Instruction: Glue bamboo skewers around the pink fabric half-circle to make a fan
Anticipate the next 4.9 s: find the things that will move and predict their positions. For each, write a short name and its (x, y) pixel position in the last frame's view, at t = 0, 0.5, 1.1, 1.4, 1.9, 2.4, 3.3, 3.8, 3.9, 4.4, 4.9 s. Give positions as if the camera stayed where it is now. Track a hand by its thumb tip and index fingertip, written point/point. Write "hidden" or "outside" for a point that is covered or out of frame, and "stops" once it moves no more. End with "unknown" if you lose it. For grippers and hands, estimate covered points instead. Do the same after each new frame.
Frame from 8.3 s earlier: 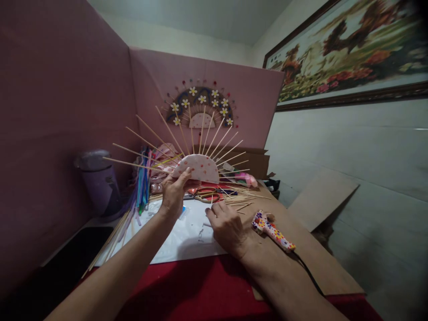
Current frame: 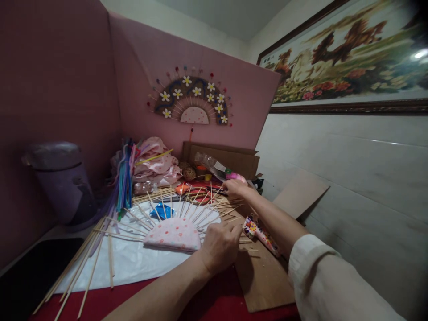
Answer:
right hand: (224, 192)/(224, 188) (241, 183)/(243, 178) (205, 184)/(206, 182) (209, 186)/(210, 182) (214, 194)/(212, 195) (221, 191)/(219, 187) (213, 192)/(211, 194) (217, 192)/(216, 190) (215, 194)/(215, 193) (225, 186)/(223, 185) (234, 193)/(237, 192)

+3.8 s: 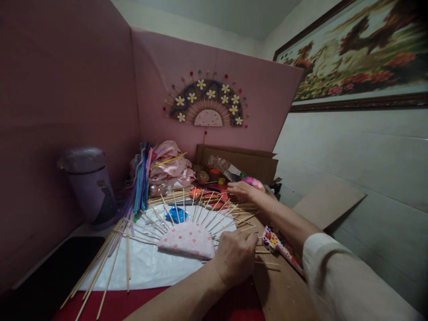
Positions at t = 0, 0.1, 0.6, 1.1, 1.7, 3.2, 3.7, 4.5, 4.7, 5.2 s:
bunch of short bamboo skewer pieces: (243, 210) (243, 210) (243, 210) (243, 210) (242, 208) (243, 205) (243, 207) (243, 207) (241, 206) (239, 198)
right hand: (231, 196)/(230, 194) (230, 198)/(229, 197) (240, 190)/(238, 190) (250, 198)/(253, 197) (249, 206)/(248, 209) (247, 190)/(249, 193) (251, 217)/(258, 215) (246, 203)/(247, 200) (249, 217)/(243, 208) (252, 203)/(248, 204)

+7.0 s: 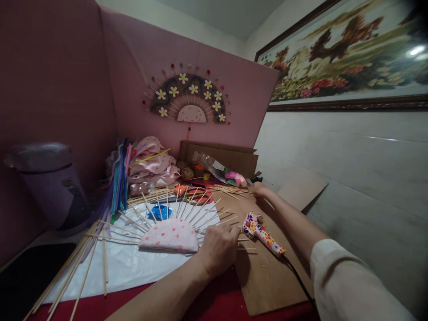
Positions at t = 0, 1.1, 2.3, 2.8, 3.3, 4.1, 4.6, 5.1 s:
thin orange strip: hidden hidden (250, 184) (250, 185) (250, 187) (247, 181) (244, 176) (212, 198)
left hand: (235, 238)/(237, 239) (233, 238)/(236, 239) (233, 238)/(236, 239) (233, 239)/(236, 239) (234, 239)/(237, 240) (234, 240)/(237, 238) (227, 213)/(228, 206) (210, 210)/(215, 205)
right hand: (247, 189)/(249, 187) (240, 184)/(241, 182) (247, 184)/(249, 182) unknown

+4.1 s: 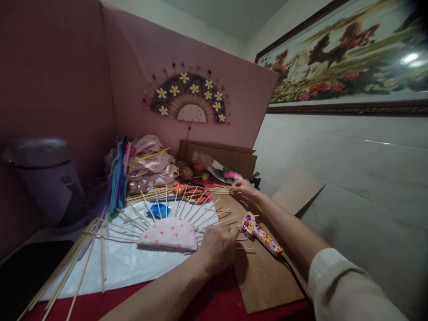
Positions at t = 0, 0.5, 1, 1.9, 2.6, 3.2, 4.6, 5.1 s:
thin orange strip: (246, 181) (243, 175) (212, 197) (210, 207) (219, 213) (236, 207) (234, 216) (224, 208)
left hand: (233, 238)/(236, 237) (226, 211)/(227, 205) (210, 208)/(214, 204) (211, 210)/(208, 214) (218, 209)/(220, 214) (209, 214)/(212, 213) (214, 204)/(207, 214) (222, 211)/(212, 232)
right hand: (229, 188)/(234, 188) (235, 183)/(240, 184) (216, 193)/(218, 197) (222, 204)/(221, 206) (230, 203)/(229, 209) (228, 210)/(228, 214) (226, 215)/(225, 216) (226, 199)/(227, 203)

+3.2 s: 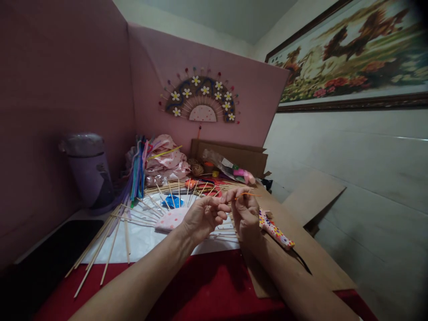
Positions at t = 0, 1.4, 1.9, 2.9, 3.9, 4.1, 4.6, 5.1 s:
thin orange strip: (245, 194) (243, 202) (233, 195) (228, 194) (221, 195) (224, 196) (227, 196) (228, 194)
left hand: (219, 202)/(222, 201) (224, 191)/(217, 201) (231, 196)/(222, 216) (231, 203)/(226, 198) (218, 197)/(223, 197) (227, 206)/(230, 208) (235, 204)/(229, 214) (241, 208)/(235, 218)
right hand: (237, 196)/(237, 200) (235, 200)/(234, 202) (235, 189)/(236, 192) (232, 193)/(234, 197) (223, 197)/(225, 197) (223, 196)/(223, 195) (229, 193)/(227, 192) (228, 194)/(225, 195)

